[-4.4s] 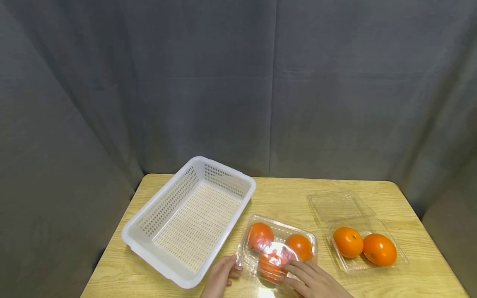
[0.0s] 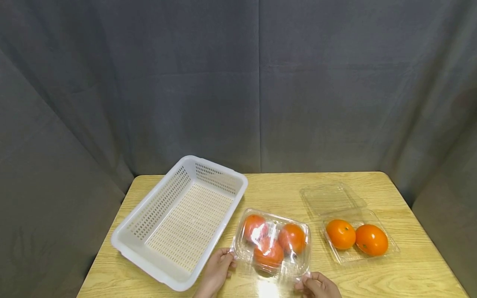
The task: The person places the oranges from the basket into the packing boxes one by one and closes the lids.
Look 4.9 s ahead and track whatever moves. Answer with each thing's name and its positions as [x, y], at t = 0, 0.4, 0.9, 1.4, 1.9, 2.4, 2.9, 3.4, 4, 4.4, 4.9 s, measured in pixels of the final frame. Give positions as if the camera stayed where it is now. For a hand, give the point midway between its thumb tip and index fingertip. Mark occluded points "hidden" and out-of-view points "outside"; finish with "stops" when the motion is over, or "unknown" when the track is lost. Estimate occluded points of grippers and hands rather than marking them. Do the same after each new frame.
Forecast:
clear plastic box with three oranges: [272, 243] [273, 233] [273, 217] stops
left hand: [235, 246] [238, 235] [242, 225] [246, 225] [250, 236] [259, 246] [257, 246] [259, 246] [288, 251] [314, 249] [332, 251]
right hand: [298, 271] [299, 255] [301, 234] [304, 228] [319, 235] [337, 220] [341, 204] [343, 199] [349, 190] [346, 190] [343, 190]

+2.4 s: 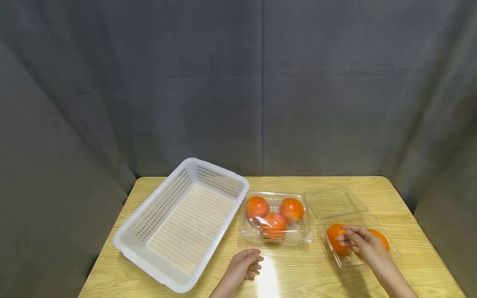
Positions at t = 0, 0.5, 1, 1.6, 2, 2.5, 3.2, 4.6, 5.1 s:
left hand: [259, 249] [258, 249] [259, 249] [288, 254] [315, 252] [332, 255] stops
right hand: [338, 224] [342, 208] [344, 202] [350, 194] [347, 194] [344, 194] [327, 188] [342, 183] [347, 181]

